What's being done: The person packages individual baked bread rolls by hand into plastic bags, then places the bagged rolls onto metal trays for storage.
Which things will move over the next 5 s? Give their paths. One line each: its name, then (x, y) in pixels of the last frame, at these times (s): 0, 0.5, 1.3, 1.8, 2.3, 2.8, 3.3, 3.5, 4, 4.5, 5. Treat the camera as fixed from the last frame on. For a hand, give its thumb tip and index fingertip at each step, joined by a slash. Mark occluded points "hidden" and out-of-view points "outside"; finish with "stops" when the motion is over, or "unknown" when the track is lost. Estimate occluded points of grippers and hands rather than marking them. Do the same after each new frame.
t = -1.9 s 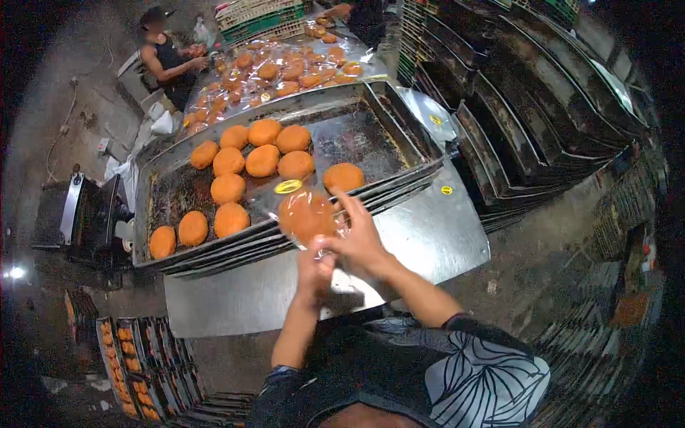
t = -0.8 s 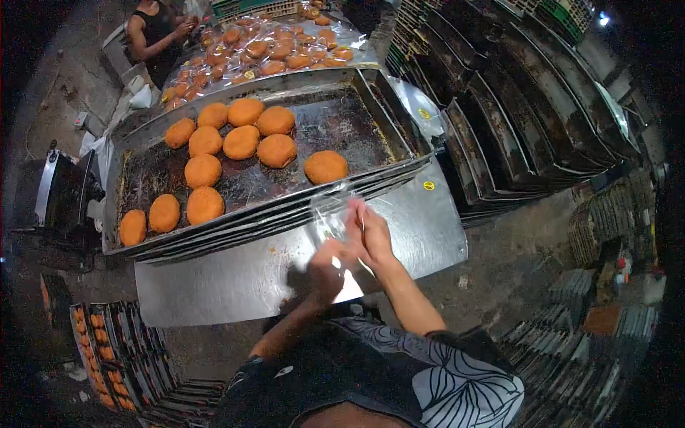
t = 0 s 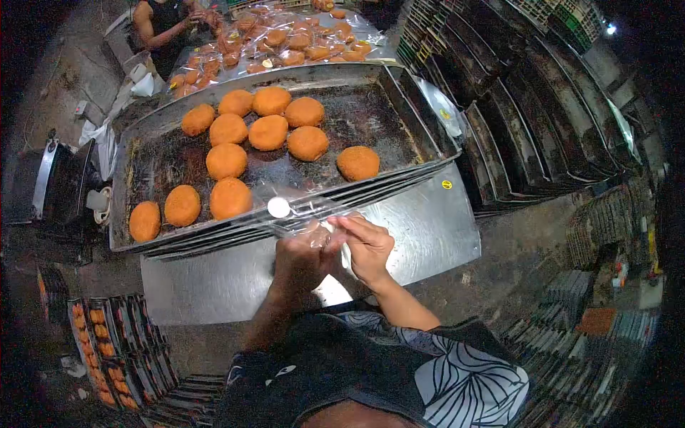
round golden bread roll: (358, 163) (358, 163) (300, 190) (320, 214) (320, 281) (337, 195) (364, 215) (342, 222) (329, 205) (345, 144) (373, 133)
clear plastic bag with yellow sticker: (300, 214) (329, 222) (205, 234) (242, 204) (251, 208) (234, 219) (228, 236) (266, 160) (293, 156) (211, 168) (208, 205)
left hand: (339, 239)/(329, 241) (370, 248)/(366, 239) (183, 242)/(190, 211) (258, 210)/(239, 182) (253, 203)/(255, 179) (230, 230)/(246, 191) (309, 234)/(231, 197) (308, 223)/(259, 182) (311, 202)/(308, 188) (212, 179)/(218, 169) (204, 210)/(211, 195)
right hand: (344, 232)/(334, 217) (370, 209)/(339, 199) (304, 215)/(315, 162) (333, 248)/(332, 194) (340, 291)/(306, 262) (352, 251)/(341, 242) (340, 256)/(380, 266) (343, 259)/(361, 256) (335, 233)/(334, 195) (349, 173)/(350, 145) (293, 154)/(293, 126)

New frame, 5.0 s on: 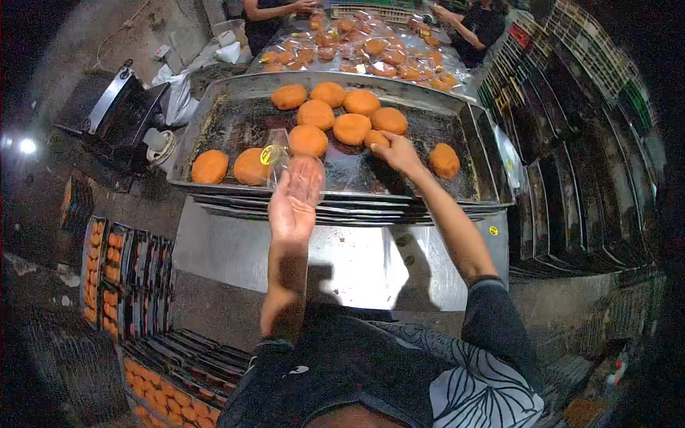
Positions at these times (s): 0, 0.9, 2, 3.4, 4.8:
round golden bread roll: (444, 160) (444, 160) (444, 160) (444, 160) (374, 198)
round golden bread roll: (378, 141) (380, 198) hidden hidden hidden
clear plastic bag with yellow sticker: (289, 169) (366, 158) hidden hidden hidden
clear plastic bag with yellow sticker: hidden hidden (416, 255) (337, 190) (334, 174)
left hand: (285, 172)/(295, 162) (358, 189)/(366, 167) (422, 291)/(423, 283) (335, 186)/(340, 176) (350, 208)/(352, 186)
right hand: (373, 155)/(379, 130) (371, 222)/(430, 173) (429, 250)/(428, 238) (405, 190)/(418, 165) (366, 232)/(386, 199)

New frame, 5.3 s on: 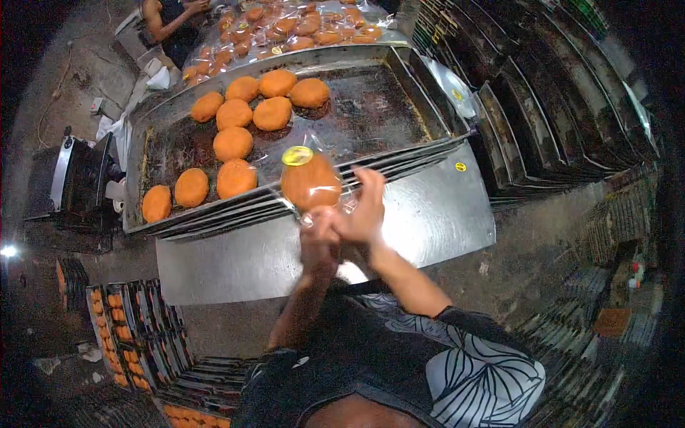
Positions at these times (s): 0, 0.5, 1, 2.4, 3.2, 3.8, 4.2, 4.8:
clear plastic bag with yellow sticker: hidden hidden hidden hidden (378, 245) (274, 215) (242, 196) (192, 178)
left hand: (323, 215)/(332, 204) (369, 246)/(368, 242) (391, 231)/(391, 229) (383, 225)/(382, 224) (385, 239)/(385, 231) (327, 237)/(327, 233) (245, 219)/(240, 215) (191, 205)/(195, 191)
right hand: (331, 198)/(357, 174) (378, 249)/(374, 246) (397, 224)/(385, 219) (341, 75)/(342, 76) (399, 233)/(405, 234) (298, 202)/(300, 211) (251, 212)/(260, 205) (214, 183)/(209, 181)

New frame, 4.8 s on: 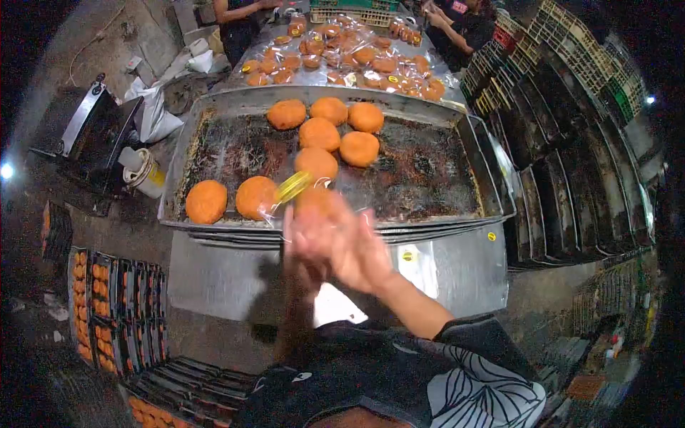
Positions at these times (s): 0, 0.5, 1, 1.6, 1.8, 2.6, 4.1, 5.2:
round golden bread roll: (316, 165) (317, 162) (383, 225) (382, 235) hidden hidden hidden hidden
round golden bread roll: (317, 203) (317, 203) (317, 203) (317, 203) (317, 203) (317, 203) (460, 72) hidden
clear plastic bag with yellow sticker: (305, 201) (207, 253) (319, 225) (383, 231) (454, 137) hidden hidden hidden
clear plastic bag with yellow sticker: hidden hidden hidden hidden hidden (425, 263) (463, 81) hidden
left hand: (296, 231)/(299, 215) (197, 256)/(197, 234) (353, 233)/(330, 204) (403, 261)/(409, 256) (425, 299)/(421, 287) (446, 290)/(448, 285) (411, 291)/(410, 282) (288, 222)/(291, 210)
right hand: (347, 220)/(319, 209) (304, 172)/(318, 143) (386, 255)/(401, 218) (417, 240)/(436, 220) (455, 149)/(456, 142) (456, 266)/(443, 261) (441, 191)/(459, 157) (369, 184)/(366, 156)

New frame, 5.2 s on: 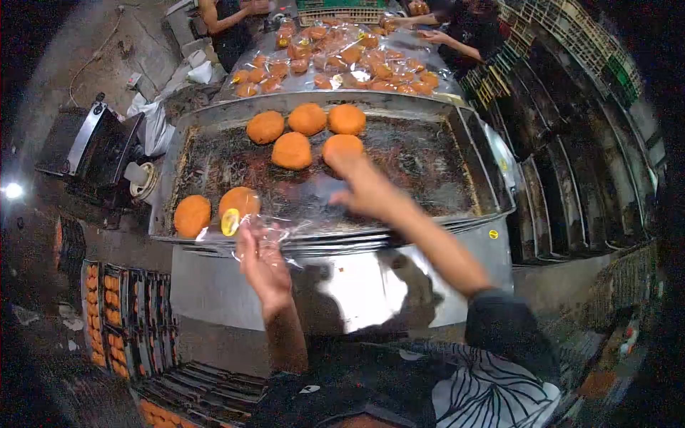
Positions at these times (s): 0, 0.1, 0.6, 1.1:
round golden bread roll: (342, 150) (338, 149) (343, 226) hidden
clear plastic bag with yellow sticker: (257, 230) (247, 226) (332, 210) hidden
left hand: (251, 235)/(256, 224) (234, 231)/(232, 214) (328, 239)/(335, 217) (409, 306)/(406, 292)
right hand: (338, 191)/(333, 162) (335, 167)/(332, 137) (345, 250)/(399, 197) (403, 169)/(415, 134)

